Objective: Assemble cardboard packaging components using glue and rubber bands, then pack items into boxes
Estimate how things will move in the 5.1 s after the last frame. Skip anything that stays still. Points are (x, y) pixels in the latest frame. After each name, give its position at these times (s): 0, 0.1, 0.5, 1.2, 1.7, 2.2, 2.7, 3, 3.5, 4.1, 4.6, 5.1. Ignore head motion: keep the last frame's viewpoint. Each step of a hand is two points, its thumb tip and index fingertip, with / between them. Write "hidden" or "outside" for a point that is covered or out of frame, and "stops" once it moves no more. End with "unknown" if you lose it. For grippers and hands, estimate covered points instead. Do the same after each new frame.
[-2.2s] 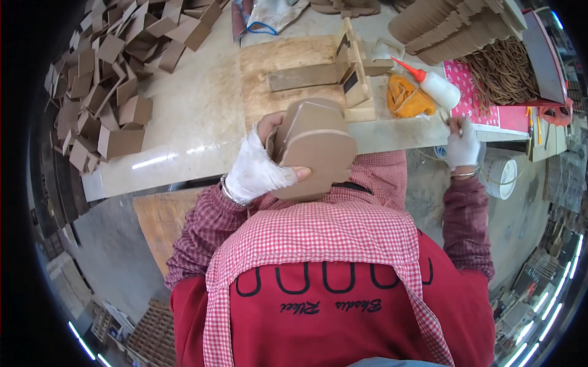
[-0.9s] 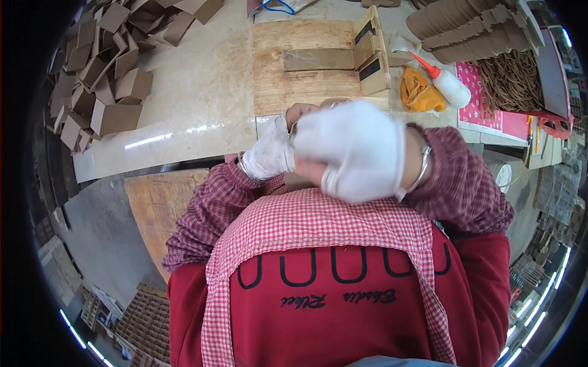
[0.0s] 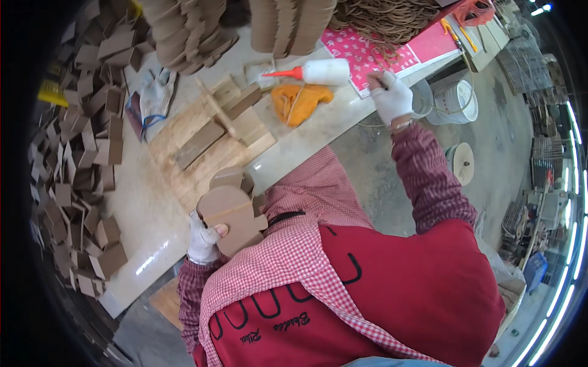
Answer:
pumpkin-shaped cardboard assembly: (230, 213) (231, 210) (211, 211) (194, 187) (145, 158) (134, 147) (156, 143) (164, 145) (180, 173) (198, 204) (200, 202) (182, 198)
tan rubber band: (226, 212) (227, 208) (209, 194) (171, 160) (121, 157) (109, 150) (138, 139) (148, 141) (162, 156) (179, 184) (176, 175) (158, 173)
tan rubber band: hidden (389, 60) hidden hidden (173, 142) (142, 157) (170, 145) (179, 150) (194, 184) (219, 237) (216, 233) (205, 215)
left hand: (228, 234)/(223, 200) (226, 230)/(219, 198) (206, 224)/(200, 198) (162, 218)/(176, 176) (130, 179)/(133, 166) (118, 162)/(126, 150) (148, 156)/(142, 161) (156, 157)/(149, 158) (166, 182)/(167, 170) (175, 227)/(184, 193) (172, 222)/(183, 192) (156, 216)/(165, 193)
right hand: (370, 83)/(370, 75) (384, 72)/(384, 68) (389, 58)/(392, 55) (200, 131)/(194, 130) (215, 141)/(195, 139) (194, 208)/(161, 199) (182, 214)/(171, 207) (194, 238)/(192, 235) (205, 161)/(202, 157) (207, 157)/(203, 156) (207, 151)/(206, 155) (228, 189)/(225, 187)

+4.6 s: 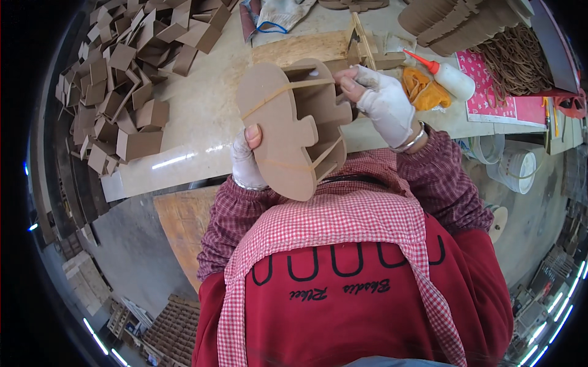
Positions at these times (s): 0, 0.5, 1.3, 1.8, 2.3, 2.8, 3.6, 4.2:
pumpkin-shaped cardboard assembly: (294, 128) (276, 114) (292, 62) (292, 81) (289, 73) (240, 148) (201, 286) (198, 245)
tan rubber band: (283, 89) (264, 77) (261, 59) (255, 75) (251, 72) (223, 161) (215, 281) hidden
tan rubber band: (294, 167) (292, 144) (308, 63) (308, 79) (307, 72) (253, 142) (191, 277) hidden
left hand: (256, 132)/(275, 110) (242, 117)/(253, 101) (261, 117)/(251, 99) (245, 112)/(255, 118) (254, 133)/(253, 138) (192, 201)/(203, 192) (219, 299)/(218, 290) (211, 270)/(206, 249)
right hand: (345, 84)/(337, 87) (340, 131)/(336, 127) (347, 49)/(331, 43) (344, 56)/(325, 52) (331, 51)/(312, 48) (265, 107)/(251, 101) (232, 198)/(224, 180) (212, 266)/(177, 231)

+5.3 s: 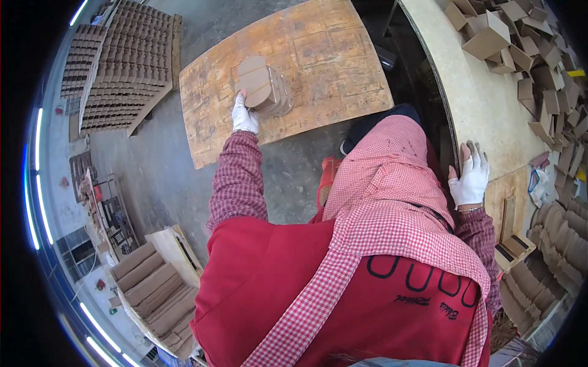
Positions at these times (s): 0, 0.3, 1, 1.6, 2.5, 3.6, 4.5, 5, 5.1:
cardboard box of rubber bands: hidden hidden hidden hidden (469, 171) (435, 191) (393, 196) (379, 191) (379, 193)
left hand: (241, 93)/(245, 90) (245, 93)/(251, 93) (244, 108)/(242, 109) (314, 183)/(310, 179) (367, 223)/(365, 223) (367, 202)/(368, 197) (345, 199)/(342, 197) (335, 211)/(332, 207) (332, 212)/(329, 208)
right hand: (456, 169)/(464, 143) (456, 169)/(464, 143) (452, 163)/(460, 140) (457, 161)/(464, 138) (462, 197)/(452, 196) (432, 239)/(432, 236) (399, 233)/(400, 232) (396, 226)/(396, 227) (405, 230)/(403, 230)

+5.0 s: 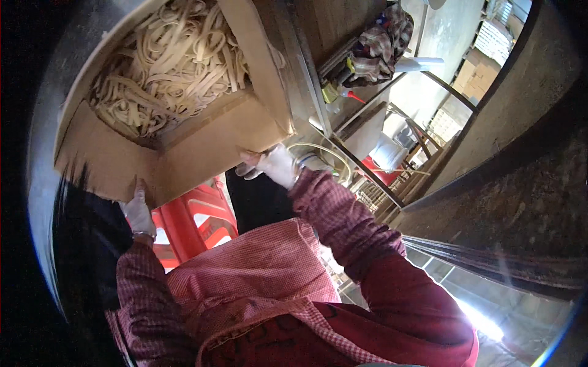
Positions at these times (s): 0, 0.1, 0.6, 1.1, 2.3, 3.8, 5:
cardboard box of rubber bands: (175, 92) (178, 96) (168, 136) (160, 149) (164, 91) (149, 105) (149, 105)
metal tin covered with plaid cloth: (381, 46) (381, 46) (376, 59) (382, 47) (337, 73) (335, 63) (298, 131)
left hand: (139, 187)/(131, 181) (138, 189)/(131, 183) (129, 194)/(130, 189) (141, 256)/(150, 246) (146, 198)/(138, 197) (205, 217)/(197, 205) (135, 215)/(124, 165)
right hand: (246, 153)/(246, 146) (268, 148)/(263, 143) (356, 71)/(360, 68) (363, 51)/(374, 55) (285, 116)/(288, 116) (292, 111)/(288, 108) (338, 174)/(342, 158)

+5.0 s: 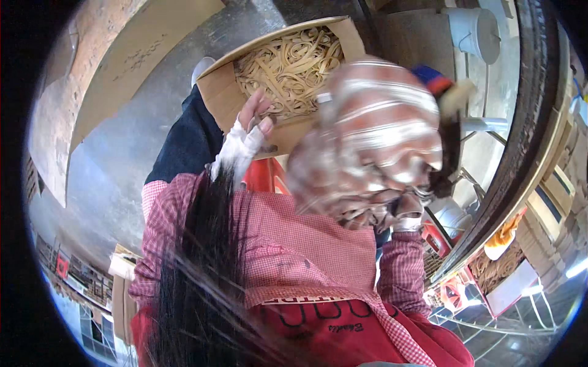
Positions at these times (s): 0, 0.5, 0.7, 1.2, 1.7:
metal tin covered with plaid cloth: (377, 142) (283, 114) (278, 102) (284, 96) (296, 91)
left hand: (265, 118)/(264, 99) (219, 108)/(213, 105) (250, 108)/(240, 101) (261, 122)/(248, 108) (258, 131)/(246, 126)
right hand: (401, 190)/(407, 180) (342, 122)/(347, 125) (343, 107)/(355, 108) (338, 106)/(352, 91) (298, 154)/(299, 148)

